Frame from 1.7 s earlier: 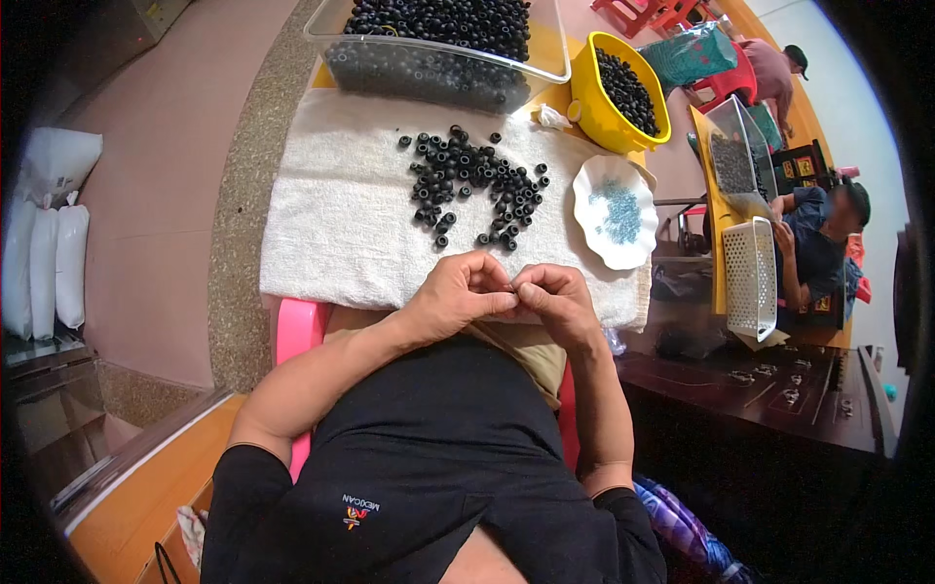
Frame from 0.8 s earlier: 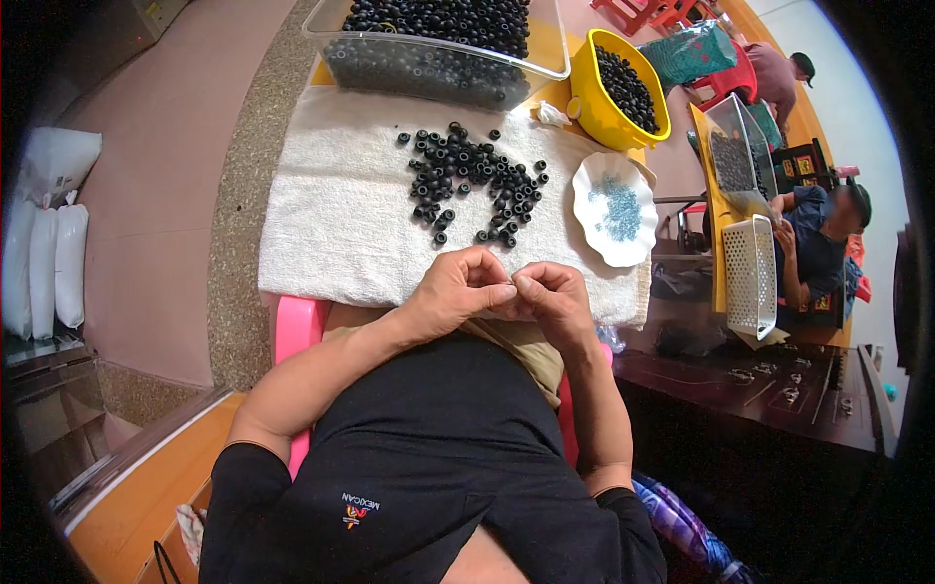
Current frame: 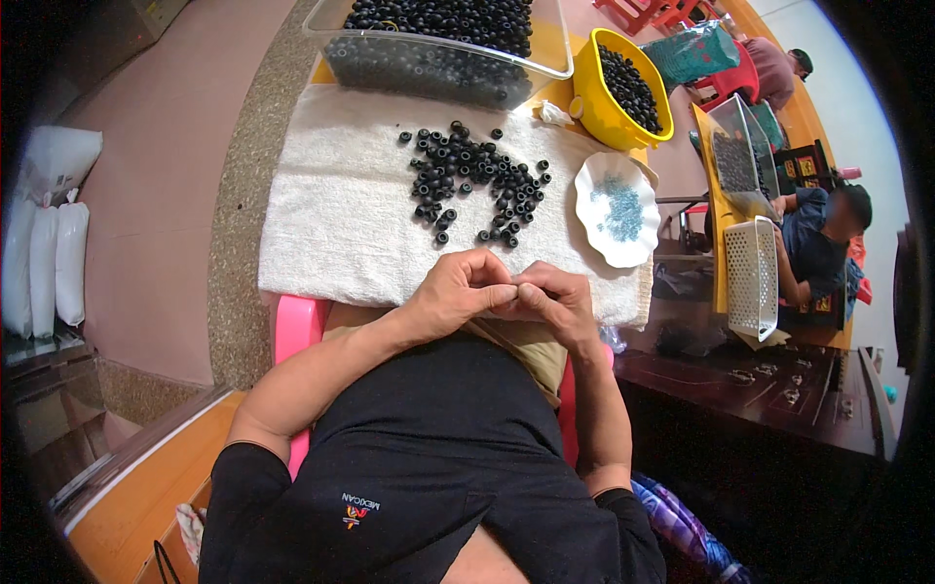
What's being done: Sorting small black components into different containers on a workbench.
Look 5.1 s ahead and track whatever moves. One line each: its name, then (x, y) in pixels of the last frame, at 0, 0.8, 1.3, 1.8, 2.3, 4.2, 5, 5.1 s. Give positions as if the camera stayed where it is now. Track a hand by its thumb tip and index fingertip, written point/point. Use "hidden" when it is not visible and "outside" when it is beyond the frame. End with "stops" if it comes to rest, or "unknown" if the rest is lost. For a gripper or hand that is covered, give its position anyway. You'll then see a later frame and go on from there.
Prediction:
black plastic bead: hidden hidden (515, 203) hidden hidden (516, 275) stops
right hand: (518, 291)/(511, 289) (500, 197)/(501, 190) (525, 208)/(519, 197) (515, 264)/(518, 258) (513, 278)/(516, 269) (532, 275)/(525, 263) (519, 287)/(517, 283) (519, 284)/(516, 282)

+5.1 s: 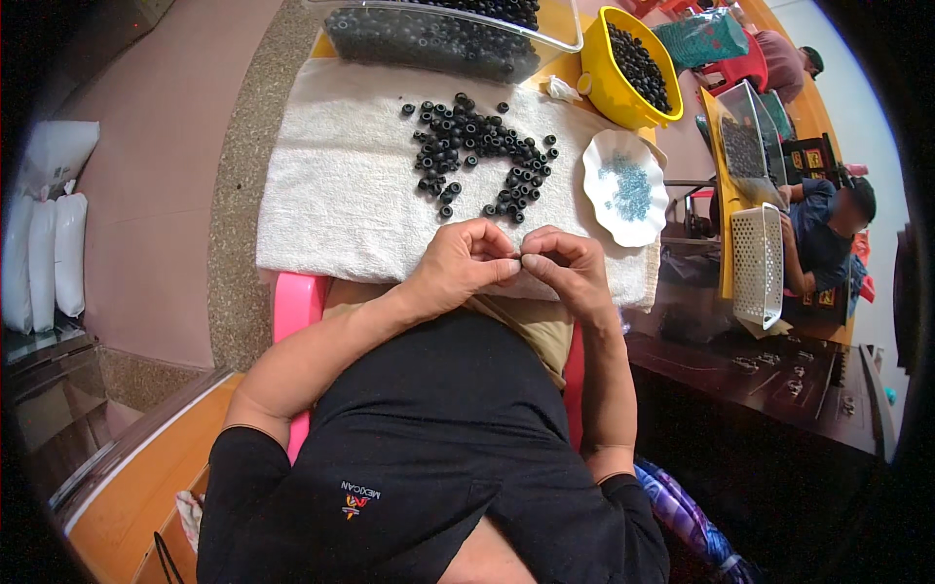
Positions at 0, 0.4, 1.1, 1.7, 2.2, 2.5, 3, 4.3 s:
black plastic bead: (520, 258) (518, 252) (522, 251) (523, 256) (521, 253) (548, 230) hidden hidden
right hand: (526, 261)/(523, 259) (527, 259)/(525, 245) (516, 266)/(534, 232) (521, 264)/(539, 227) (519, 265)/(530, 232) (545, 236)/(550, 217) (580, 139)/(576, 114) (550, 187)/(540, 175)

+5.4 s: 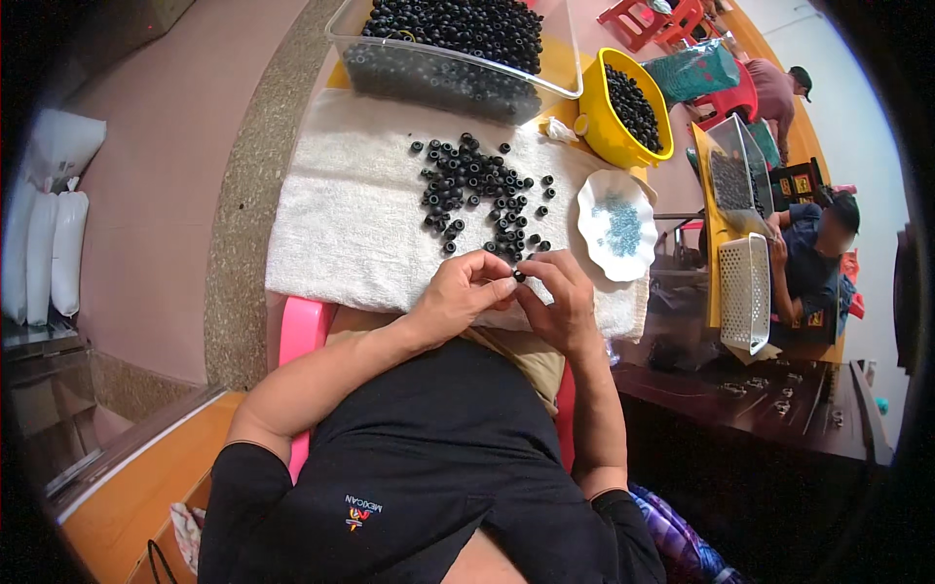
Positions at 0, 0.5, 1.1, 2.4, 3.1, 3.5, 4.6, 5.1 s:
left hand: (510, 284)/(513, 277) (508, 284)/(514, 279) (509, 290)/(517, 279) (509, 290)/(512, 281) (503, 292)/(506, 285) (499, 262)/(502, 255) (512, 253)/(516, 247) (512, 258)/(519, 250)
right hand: (522, 285)/(526, 267) (517, 300)/(527, 278) (514, 300)/(519, 277) (512, 305)/(521, 277) (605, 242)/(603, 232) (604, 239)/(599, 231) (604, 235)/(611, 227) (606, 238)/(608, 230)

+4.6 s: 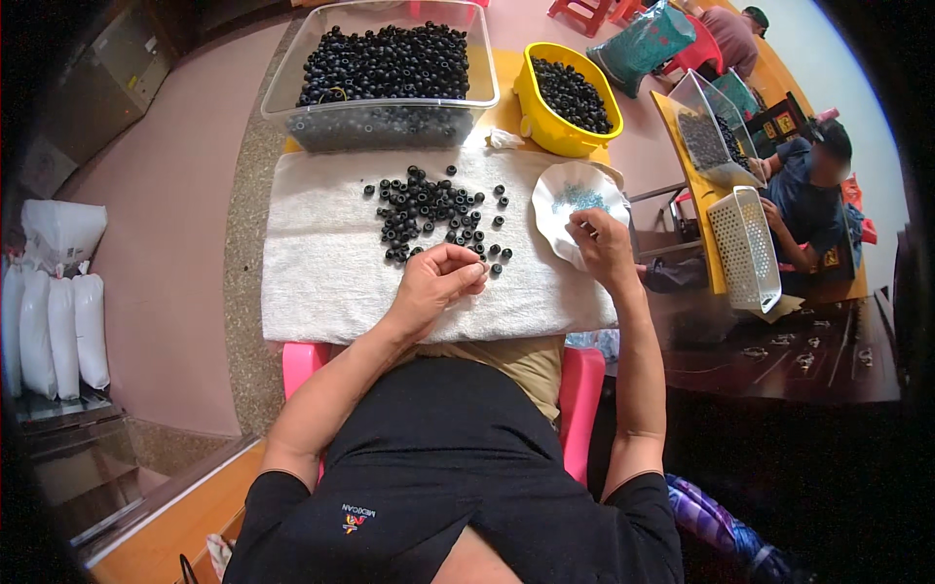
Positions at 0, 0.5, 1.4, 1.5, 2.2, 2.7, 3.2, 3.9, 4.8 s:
left hand: (475, 268)/(478, 261) (475, 272)/(481, 263) (575, 233)/(574, 235) (572, 231)/(572, 234) (569, 226)/(563, 227) (562, 228)/(555, 231) stops

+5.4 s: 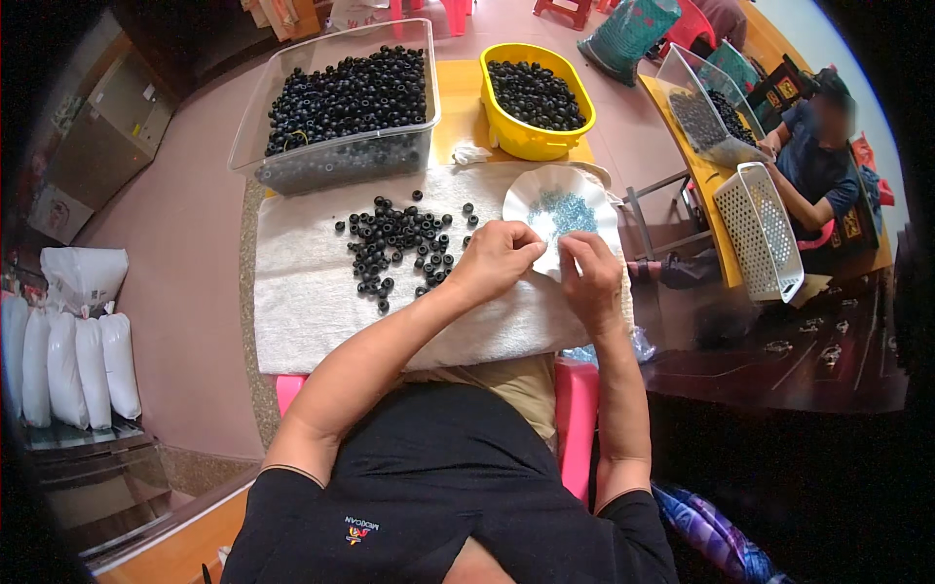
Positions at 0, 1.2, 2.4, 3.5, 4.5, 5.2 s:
black plastic bead: hidden (493, 323) (461, 310) hidden hidden hidden
black plastic bead: hidden hidden hidden hidden (452, 252) (446, 289)
left hand: (542, 248)/(539, 253) (484, 328)/(489, 319) (454, 319)/(455, 312) (438, 303)/(440, 294) stops
right hand: (567, 249)/(564, 243) (503, 329)/(501, 324) (468, 314)/(465, 310) (467, 246)/(455, 238) (459, 254)/(448, 243) (454, 290)/(445, 281)

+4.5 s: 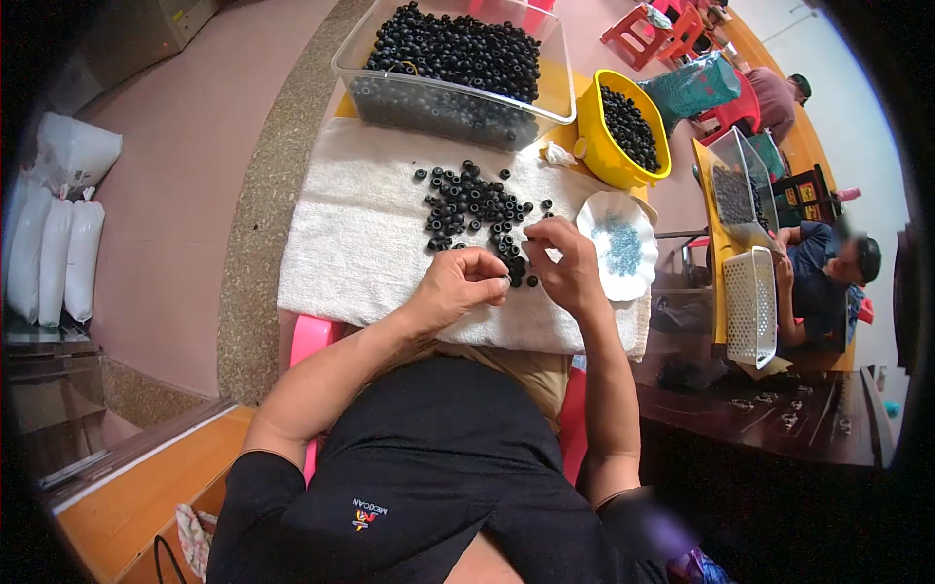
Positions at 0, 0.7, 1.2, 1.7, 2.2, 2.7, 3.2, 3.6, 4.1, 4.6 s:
black plastic bead: (529, 239) (513, 272) (512, 281) (508, 283) (510, 280) stops
right hand: (534, 243)/(528, 230) (521, 276)/(514, 265) (518, 285)/(514, 280) (515, 290)/(510, 285) (516, 289)/(515, 276) (506, 296)/(518, 269) (509, 293)/(524, 266) (514, 289)/(533, 259) stops

